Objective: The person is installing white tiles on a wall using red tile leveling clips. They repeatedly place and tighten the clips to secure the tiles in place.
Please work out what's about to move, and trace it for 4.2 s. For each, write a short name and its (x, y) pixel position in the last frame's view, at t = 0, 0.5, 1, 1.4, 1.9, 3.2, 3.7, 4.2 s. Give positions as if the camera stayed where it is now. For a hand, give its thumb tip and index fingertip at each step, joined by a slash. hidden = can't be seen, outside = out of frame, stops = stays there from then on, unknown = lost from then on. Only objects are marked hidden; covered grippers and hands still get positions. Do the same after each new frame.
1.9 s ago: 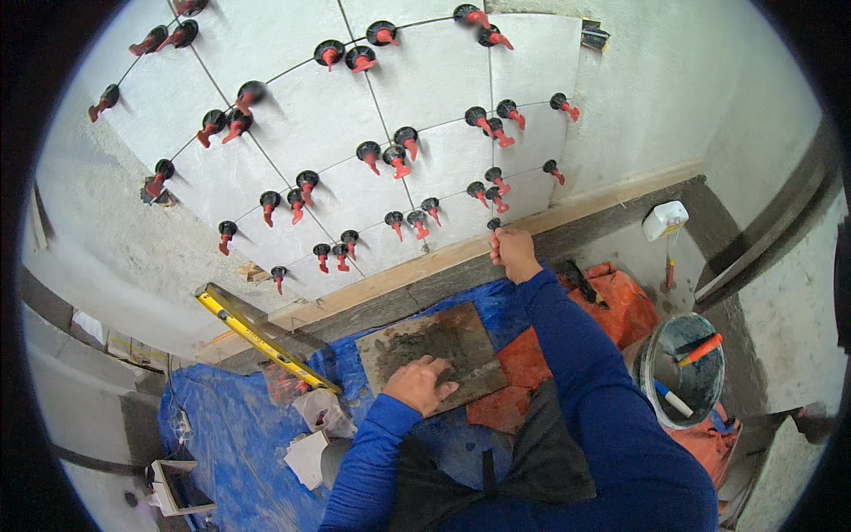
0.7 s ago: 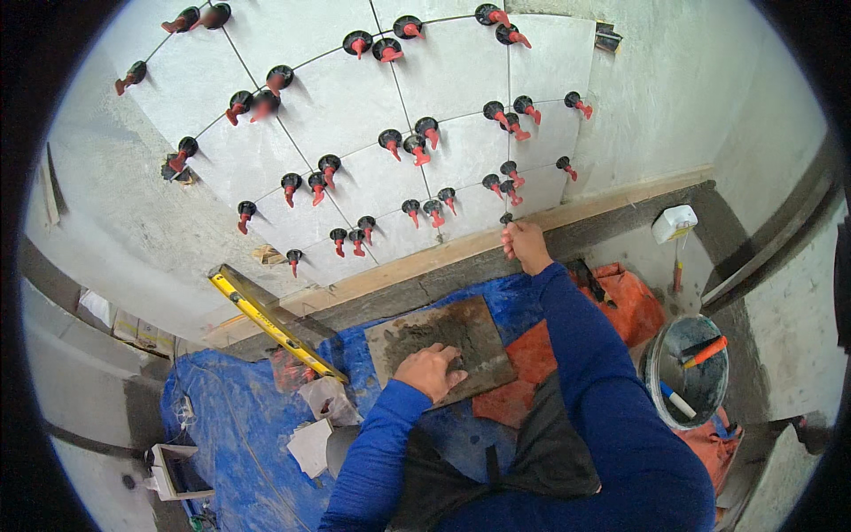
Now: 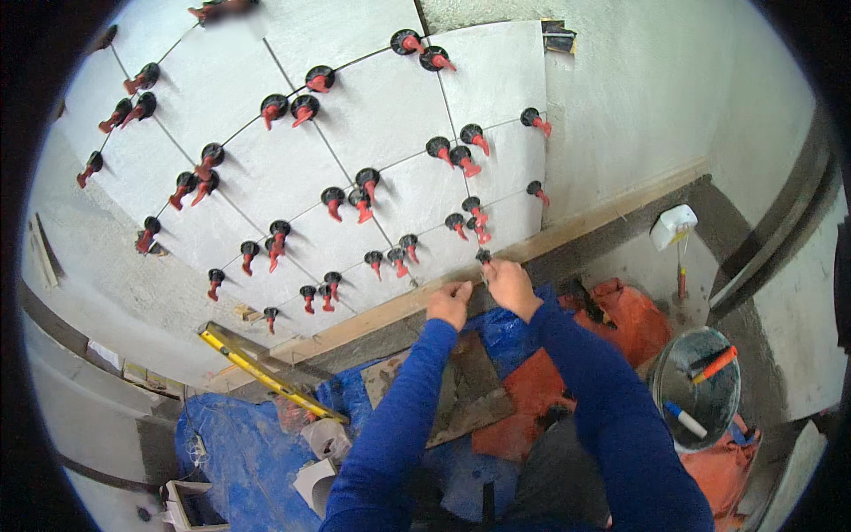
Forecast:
left hand: (469, 284)/(462, 289) (474, 263)/(476, 278) (485, 264)/(489, 276) (484, 266)/(488, 277) (483, 265)/(489, 279) (485, 262)/(488, 281) (481, 260)/(492, 271) (482, 260)/(493, 273)
right hand: (486, 265)/(491, 271) (486, 272)/(486, 286) (488, 273)/(491, 281) (486, 276)/(489, 282) (488, 277)/(489, 287) (495, 273)/(490, 287) (520, 296)/(517, 309) (516, 292)/(515, 306)

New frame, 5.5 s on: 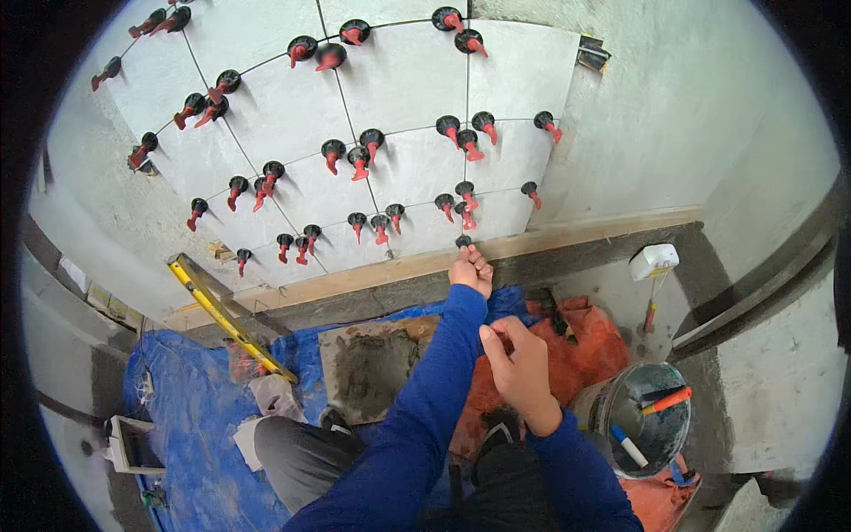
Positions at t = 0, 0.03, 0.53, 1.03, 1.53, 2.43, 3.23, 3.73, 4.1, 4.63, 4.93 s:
right hand: (487, 332)/(492, 336) (484, 332)/(489, 336) (485, 320)/(493, 324) (486, 304)/(492, 309) (487, 299)/(493, 307) (486, 297)/(490, 306) (470, 298)/(479, 302) stops

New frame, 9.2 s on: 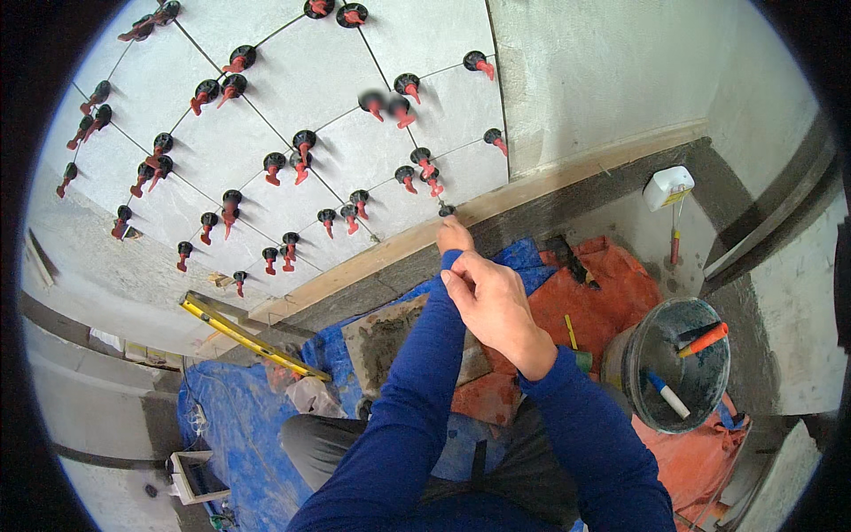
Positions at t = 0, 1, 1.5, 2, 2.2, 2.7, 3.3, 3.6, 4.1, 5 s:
left hand: (448, 214)/(456, 226) (448, 217)/(457, 227) (459, 294)/(460, 298) (436, 358)/(427, 340) (437, 362)/(430, 345) (431, 381)/(428, 356) (433, 375)/(428, 350) (434, 371)/(432, 346) (439, 373)/(436, 349) (431, 371)/(427, 346)
right hand: (447, 276)/(458, 276) (437, 278)/(449, 279) (482, 229)/(494, 233) (458, 214)/(458, 227) (460, 214)/(458, 228) (455, 214)/(457, 228) (448, 214)/(449, 230) (452, 217)/(450, 231) (459, 216)/(458, 232) (454, 217)/(455, 235)

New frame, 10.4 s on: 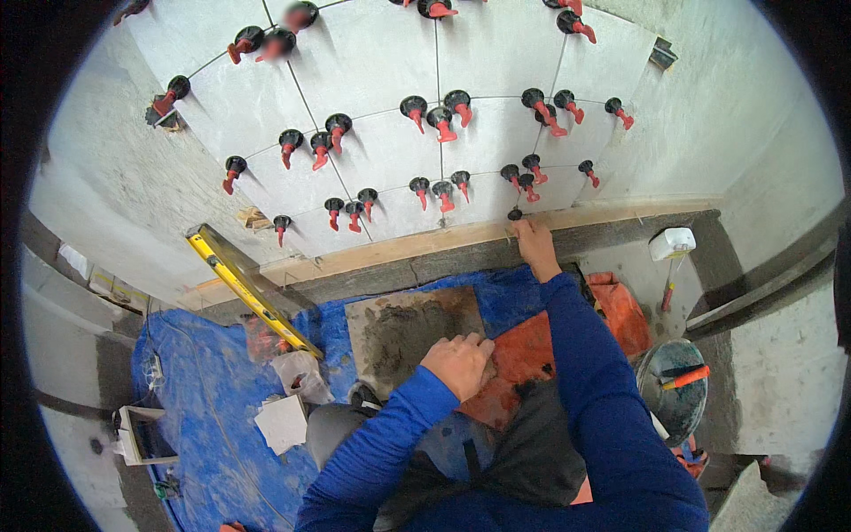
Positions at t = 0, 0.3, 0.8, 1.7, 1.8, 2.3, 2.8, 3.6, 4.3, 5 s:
red and black tile leveling clip: (516, 218) (516, 218) (519, 212) (515, 215) (514, 219) (510, 219) (515, 203) (516, 199) (520, 197) (515, 216)
right hand: (516, 223)/(515, 228) (518, 219)/(514, 231) (522, 212)/(520, 225) (515, 217)/(518, 228) (510, 224)/(516, 235) (510, 214)/(502, 223) (519, 199)/(510, 207) (517, 197)/(511, 214) (517, 201)/(522, 206) (518, 212)/(516, 224)

